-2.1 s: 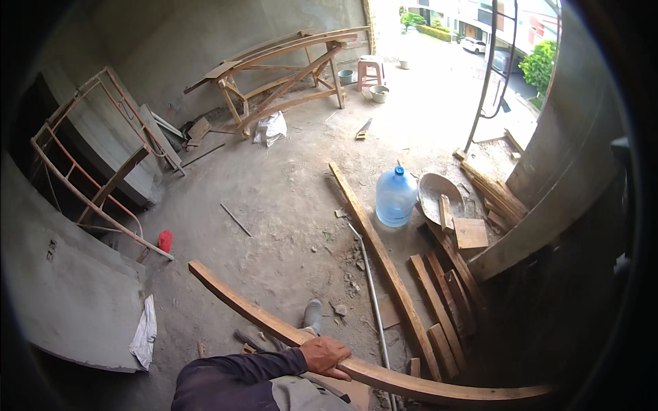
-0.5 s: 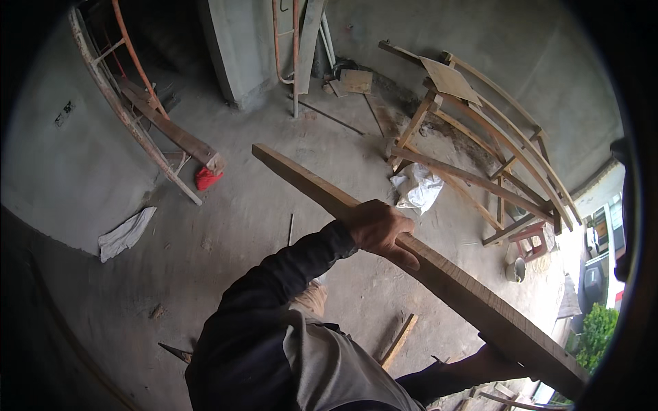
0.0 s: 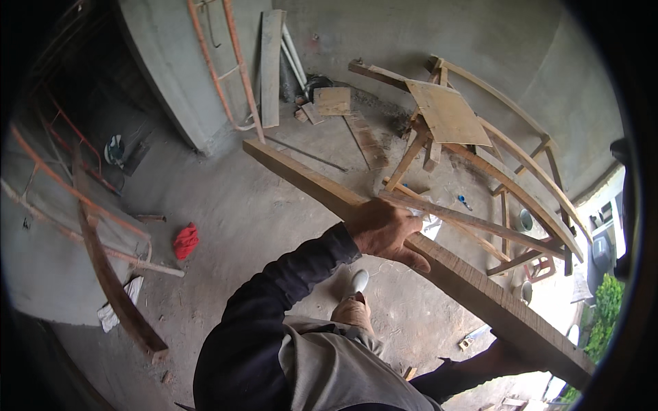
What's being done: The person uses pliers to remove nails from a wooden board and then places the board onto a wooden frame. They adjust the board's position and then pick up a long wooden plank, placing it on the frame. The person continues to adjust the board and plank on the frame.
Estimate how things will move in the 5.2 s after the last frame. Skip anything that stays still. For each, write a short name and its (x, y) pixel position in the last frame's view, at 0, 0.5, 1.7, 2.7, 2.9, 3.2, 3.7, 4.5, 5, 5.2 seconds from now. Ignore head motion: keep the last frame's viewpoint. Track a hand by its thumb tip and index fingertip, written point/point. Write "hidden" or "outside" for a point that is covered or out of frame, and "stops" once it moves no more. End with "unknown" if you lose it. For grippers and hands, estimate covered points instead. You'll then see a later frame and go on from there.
long wooden plank: (463, 282) (461, 191) (477, 126) (442, 121) (442, 121) (442, 121) (440, 121) (452, 123) (453, 118) (450, 115)
metal pliers: hidden (505, 190) (492, 117) (503, 117) (486, 111) (437, 88) (393, 80) (377, 92) (341, 80) (339, 80)
left hand: (422, 272)/(408, 228) (415, 117)/(397, 105) (423, 62)/(409, 72) (457, 79)/(449, 79) (421, 50)/(414, 53) (345, 48)/(333, 50) (351, 59)/(352, 71) (372, 62)/(372, 76) (372, 71)/(382, 71) (370, 72)/(383, 68)
right hand: (553, 349)/(555, 331) (542, 188)/(540, 191) (495, 107)/(490, 112) (498, 111)/(498, 121) (479, 105)/(482, 117) (433, 84)/(437, 93) (390, 77)/(392, 84) (378, 87)/(380, 96) (343, 77)/(345, 85) (342, 77)/(344, 85)

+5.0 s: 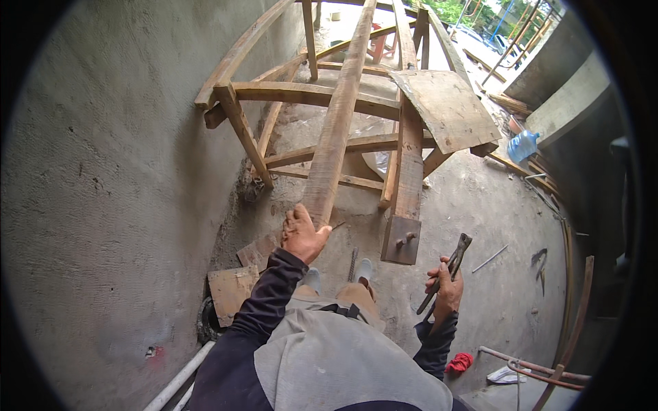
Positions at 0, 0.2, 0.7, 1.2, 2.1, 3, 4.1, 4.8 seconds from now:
long wooden plank: (344, 98) (345, 100) (345, 94) (357, 93) (345, 93) (343, 86) (307, 207) (307, 207)
square plywood board: (446, 108) (446, 108) (446, 108) (446, 108) (446, 108) (446, 108) (391, 123) (366, 153)
metal pliers: (451, 265) (452, 267) (432, 248) (429, 253) (424, 255) (425, 251) (461, 170) (436, 186)
left hand: (326, 224)/(305, 206) (329, 230)/(297, 203) (323, 217)/(294, 199) (321, 222)/(347, 219) (314, 219)/(316, 219) (326, 220)/(322, 217) (284, 193)/(287, 200) (302, 189)/(297, 178)
right hand: (446, 263)/(442, 258) (447, 264)/(444, 259) (424, 248)/(424, 244) (421, 253)/(421, 250) (414, 258)/(416, 255) (419, 253)/(417, 251) (449, 172)/(445, 160) (424, 188)/(421, 185)

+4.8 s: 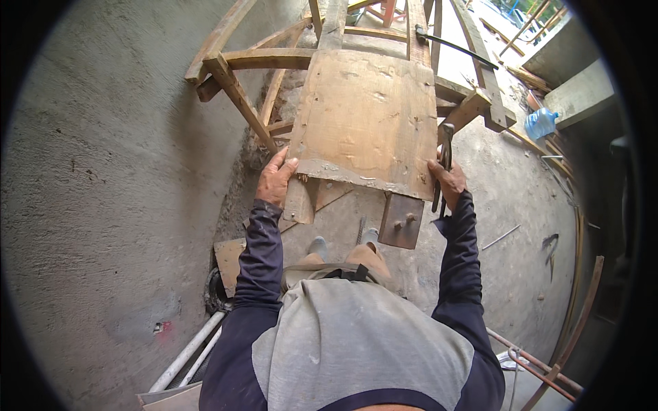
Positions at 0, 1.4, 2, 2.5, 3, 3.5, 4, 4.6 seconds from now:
long wooden plank: (332, 33) (331, 26) (316, 65) (322, 37) (328, 38) stops
square plywood board: (365, 121) (378, 104) (399, 115) (363, 109) (363, 111) (360, 112) stops
metal pliers: (444, 159) (461, 149) (484, 156) (448, 153) (444, 146) (441, 149) (437, 161) (438, 161)
left hand: (295, 161)/(292, 149) (300, 171)/(293, 168) (300, 184)/(266, 169) (276, 174)/(298, 171) (283, 175)/(311, 168) (282, 149)/(282, 154) (285, 158)/(282, 163) (294, 156)/(290, 160)
right hand: (431, 161)/(428, 157) (450, 149)/(445, 145) (477, 153)/(468, 140) (443, 148)/(436, 141) (435, 147)/(431, 148) (430, 152)/(429, 151) (428, 161)/(424, 160) (429, 161)/(424, 161)

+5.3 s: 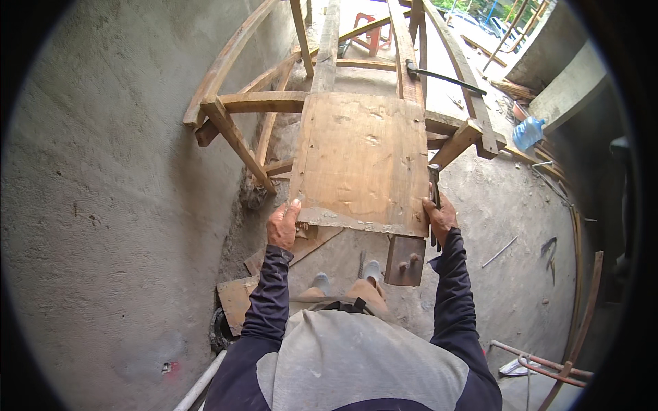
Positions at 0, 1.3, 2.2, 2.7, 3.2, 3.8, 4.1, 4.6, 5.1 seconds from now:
metal pliers: (435, 195) (433, 202) (427, 293) (432, 225) (434, 224) (431, 230) (444, 263) (393, 329) (326, 260)
left hand: (296, 204)/(301, 206) (351, 175)/(330, 147) (378, 173)/(364, 146) (341, 184)/(325, 154) (342, 183)/(326, 155) (335, 186)/(320, 157) (307, 160)/(297, 143) (311, 140)/(308, 138) (310, 118)/(305, 123)
right hand: (427, 198)/(424, 189) (428, 204)/(428, 188) (424, 285)/(425, 281) (427, 230)/(432, 221) (426, 229)/(428, 222) (424, 232)/(424, 226) (444, 254)/(436, 253) (404, 316)/(396, 317) (317, 243)/(317, 256)

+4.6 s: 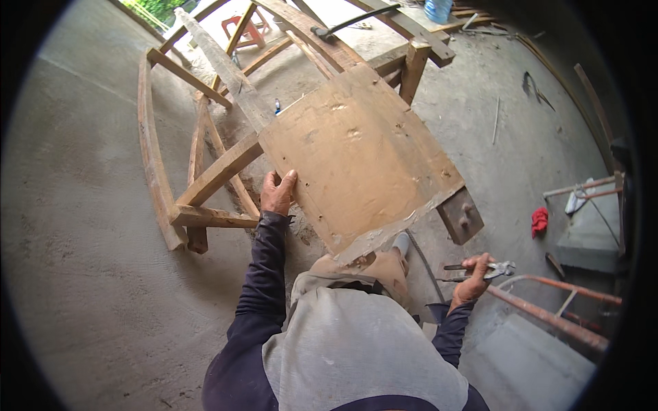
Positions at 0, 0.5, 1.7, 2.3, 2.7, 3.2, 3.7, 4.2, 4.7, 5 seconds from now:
long wooden plank: (252, 106) (252, 106) (254, 90) (258, 87) (255, 83) (256, 76) (256, 76) (256, 76) (262, 76) (271, 75)
square plywood board: (360, 159) (360, 158) (363, 167) (367, 162) (370, 161) (379, 154) (378, 154) (371, 156) stops
metal pliers: (483, 271) (393, 264) (386, 289) (398, 278) (405, 270) (418, 260) (415, 239) (407, 253) (409, 258) (406, 264)
left hand: (293, 173)/(286, 172) (275, 155)/(272, 160) (251, 77)/(259, 90) (254, 69)/(257, 79) (247, 68)/(255, 76) (263, 70)/(249, 76) (327, 108)/(317, 89) (292, 97)/(279, 80) (268, 66)/(275, 70) (271, 65)/(279, 67)
right hand: (485, 255)/(478, 259) (376, 258)/(383, 266) (376, 280)/(380, 280) (385, 271)/(389, 268) (394, 264)/(397, 262) (408, 253)/(408, 253) (405, 231)/(403, 239) (402, 242)/(406, 244) (404, 246)/(412, 248) (402, 250)/(409, 252)

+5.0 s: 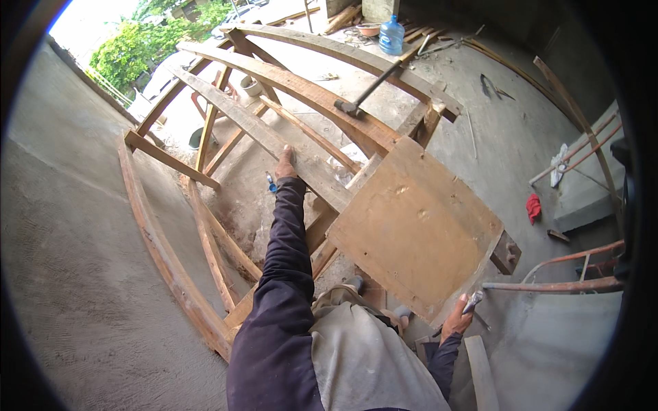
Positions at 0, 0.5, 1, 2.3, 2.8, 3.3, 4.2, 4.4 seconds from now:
long wooden plank: (298, 161) (300, 156) (327, 161) stops
square plywood board: (416, 228) (416, 225) (415, 229) (411, 227) (412, 227) (416, 216) stops
metal pliers: (469, 305) (467, 304) (467, 302) (475, 290) (479, 283) (484, 269) stops
left hand: (285, 145)/(291, 146) (282, 137)/(289, 138) (306, 171)/(299, 187) (341, 208)/(342, 211) (341, 205)/(340, 206) (350, 194)/(341, 205) (355, 190)/(349, 200) (339, 177)/(333, 191)
right hand: (465, 296)/(465, 294) (466, 294)/(468, 290) (462, 296)/(463, 293) (474, 281)/(467, 279) (478, 275)/(473, 275) (480, 262)/(476, 268) stops

